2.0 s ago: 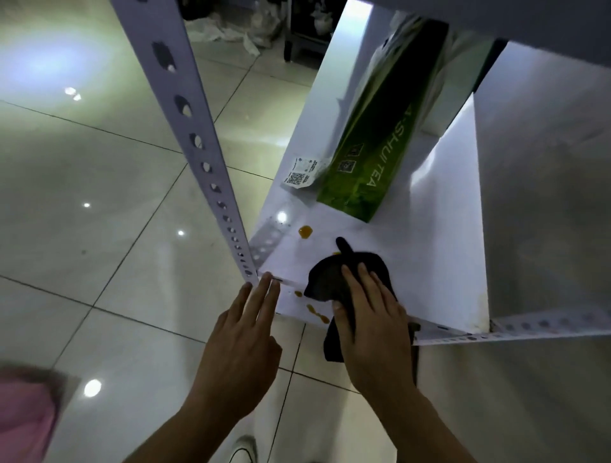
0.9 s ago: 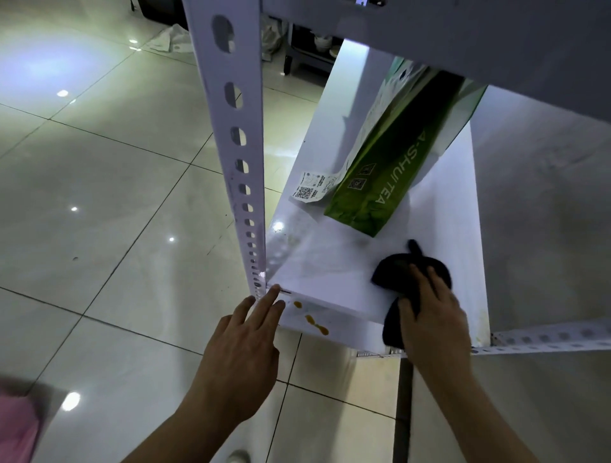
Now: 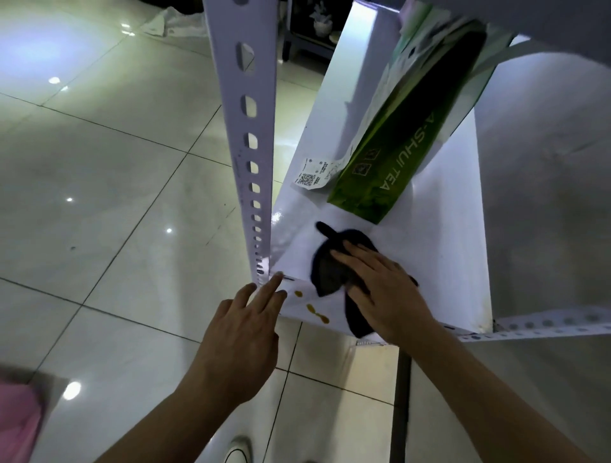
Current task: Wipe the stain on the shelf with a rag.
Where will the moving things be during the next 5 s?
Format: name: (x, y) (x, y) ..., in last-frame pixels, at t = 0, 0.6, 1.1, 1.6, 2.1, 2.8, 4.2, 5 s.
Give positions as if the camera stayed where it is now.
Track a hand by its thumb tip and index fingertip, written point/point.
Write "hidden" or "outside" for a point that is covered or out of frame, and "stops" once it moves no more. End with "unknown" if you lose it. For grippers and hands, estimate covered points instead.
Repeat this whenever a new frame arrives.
dark cleaning rag: (349, 272) (356, 265) (424, 270) (468, 269) (417, 303) (378, 375) (340, 320) (301, 310)
left hand: (272, 330)/(287, 287) (266, 346)/(278, 303) (276, 341)/(284, 301) (279, 345)/(282, 308) (286, 350)/(288, 311) (288, 395)/(295, 358) (278, 335)/(286, 312) (279, 322)/(278, 322)
right hand: (352, 284)/(337, 253) (366, 278)/(361, 245) (417, 276)/(425, 245) (452, 278)/(486, 263) (406, 325)/(428, 282) (386, 378)/(373, 356) (340, 329)/(333, 310) (302, 317)/(294, 299)

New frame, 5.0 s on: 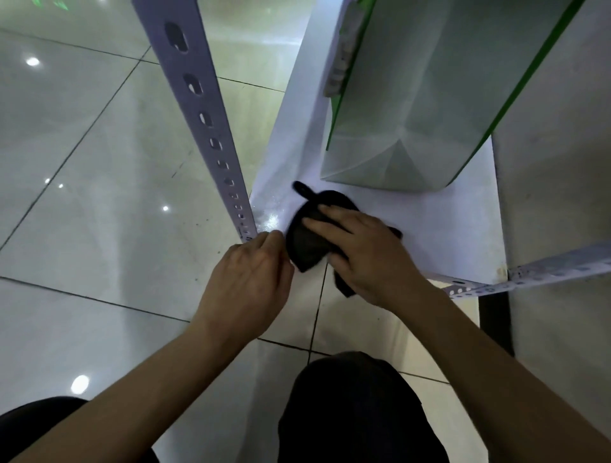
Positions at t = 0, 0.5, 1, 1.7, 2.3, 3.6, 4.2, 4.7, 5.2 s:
dark cleaning rag: (327, 234) (443, 246) (461, 239) (426, 263) (490, 389) hidden hidden hidden hidden
left hand: (283, 255)/(281, 257) (287, 261)/(283, 262) (291, 267)/(287, 265) (303, 271)/(294, 264) outside/(591, 462) unknown
right hand: (329, 248)/(310, 215) (443, 268)/(456, 231) (447, 252)/(488, 228) (412, 283)/(436, 245) outside unknown

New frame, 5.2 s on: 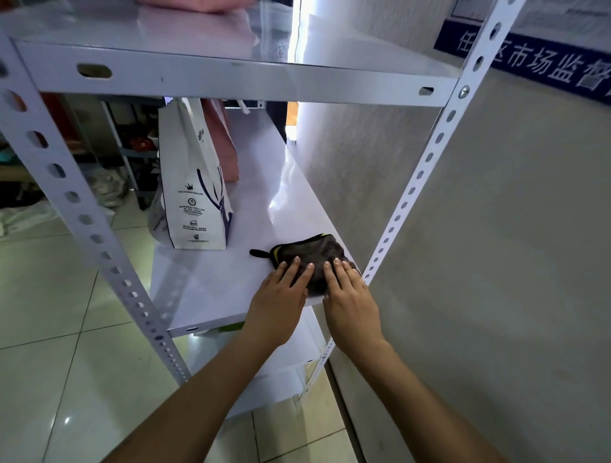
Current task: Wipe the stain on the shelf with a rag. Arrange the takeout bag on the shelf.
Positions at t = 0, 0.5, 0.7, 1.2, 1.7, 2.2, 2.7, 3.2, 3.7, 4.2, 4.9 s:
dark cleaning rag: (311, 260) (311, 260) (322, 246) stops
left hand: (305, 288)/(309, 259) (304, 299)/(304, 268) (307, 314)/(301, 285) (211, 389)/(201, 364) outside outside outside outside outside/(11, 102) (65, 60)/(77, 58) outside
right hand: (329, 291)/(331, 258) (329, 307)/(330, 280) (327, 312)/(325, 286) (239, 367)/(227, 343) outside outside outside outside (48, 114)/(58, 107) (91, 64)/(96, 54) outside

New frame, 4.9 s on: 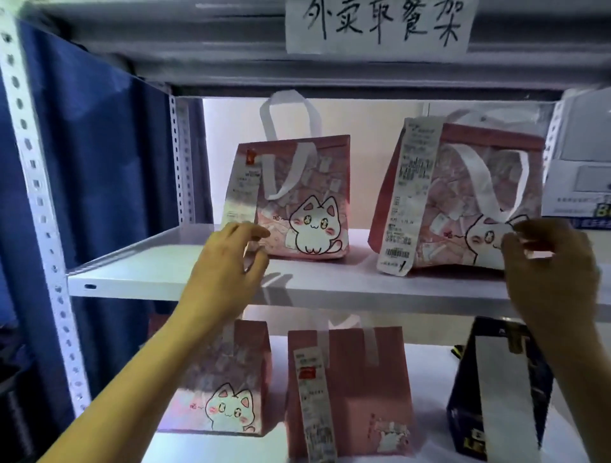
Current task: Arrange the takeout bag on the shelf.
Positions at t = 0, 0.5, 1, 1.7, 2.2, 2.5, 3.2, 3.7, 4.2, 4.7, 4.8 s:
pink patterned cat bag, receipt 1: (463, 199) (461, 206) (540, 210) (459, 210) (330, 207) (240, 201) (223, 197) (206, 195) stops
pink patterned cat bag, receipt 3: (294, 199) (295, 201) (336, 200) (342, 193) (341, 193) (341, 193) (341, 193) (360, 195) (375, 199) (379, 204) (371, 205)
left hand: (262, 249)/(266, 232) (236, 214)/(222, 207) (288, 209)/(279, 190) (294, 220)/(314, 214) (197, 253)/(208, 234) (125, 252)/(135, 233) (149, 235)/(147, 220) (264, 219)/(265, 201) (325, 219)/(316, 215) (313, 227)/(310, 217) (303, 230)/(302, 218)
right hand: (507, 236)/(520, 225) (523, 231)/(531, 229) outside (550, 236)/(540, 238) (385, 225)/(378, 226) (281, 216)/(278, 216) (269, 218)/(268, 209) (399, 204)/(401, 197) (417, 227)/(422, 215) (430, 233)/(432, 222) (425, 234)/(427, 221)

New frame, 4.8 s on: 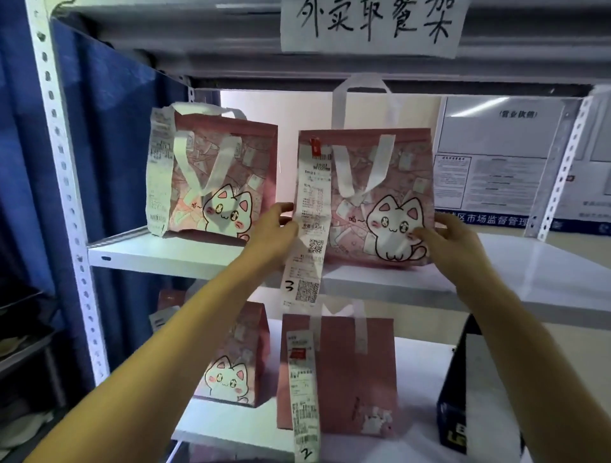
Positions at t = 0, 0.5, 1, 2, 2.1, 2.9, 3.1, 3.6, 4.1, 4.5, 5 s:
pink patterned cat bag, receipt 3: (366, 198) (353, 195) (398, 200) (561, 209) (565, 210) (536, 223) stops
plain pink bag, receipt 2: (338, 375) (338, 375) (338, 375) (338, 375) (338, 375) (338, 375) (338, 375) (339, 367) (351, 388) (376, 428) (396, 277)
left hand: (296, 218)/(298, 207) (284, 230)/(284, 212) (333, 233)/(335, 214) (499, 254)/(488, 232) (499, 256)/(491, 236) (371, 381)/(386, 364) (328, 401)/(338, 378) (292, 396)/(285, 367) (296, 421)/(290, 393) outside/(293, 438) (295, 319)/(299, 267)
right hand: (415, 228)/(421, 216) (415, 230)/(420, 219) (467, 232)/(479, 228) outside outside (486, 375)/(483, 353) (430, 388)/(428, 362) (388, 394)/(393, 370) (398, 430)/(405, 398) outside/(485, 450) (533, 314)/(553, 255)

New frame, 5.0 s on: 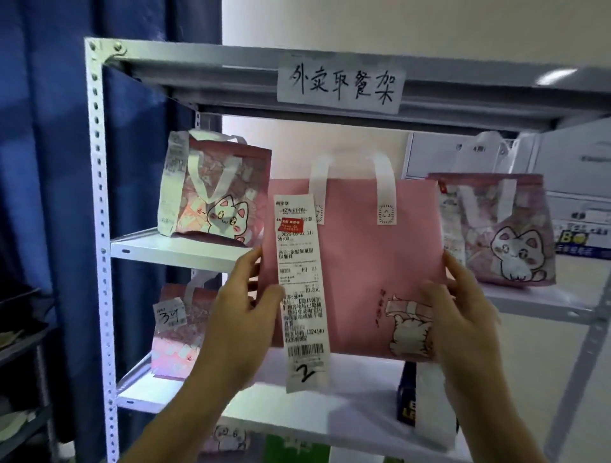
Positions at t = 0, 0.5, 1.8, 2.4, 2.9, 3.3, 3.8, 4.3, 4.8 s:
plain pink bag, receipt 2: (353, 267) (359, 207) (341, 208) (337, 227) stops
navy and white paper bag: (425, 401) (425, 401) (425, 401) (425, 401) (425, 401) (423, 376) (287, 336) (263, 330) (337, 337)
pink patterned cat bag, label 3-1: (183, 332) (183, 332) (183, 332) (183, 332) (183, 332) (183, 332) (183, 332) (207, 331) (295, 333)
left hand: (279, 284)/(283, 249) (289, 195)/(288, 170) (284, 245)/(284, 224) (318, 370)/(332, 356) (308, 409)/(324, 398) (274, 396)/(286, 385) (193, 362)/(197, 345) (171, 342)/(167, 349) (256, 347)/(262, 345)
right hand: (427, 284)/(441, 248) (414, 203)/(414, 181) (378, 241)/(393, 220) (407, 378)/(408, 355) (466, 399)/(473, 394) (433, 393)/(426, 389) (370, 383)/(368, 378) (375, 389)/(369, 384) (431, 403)/(425, 397)

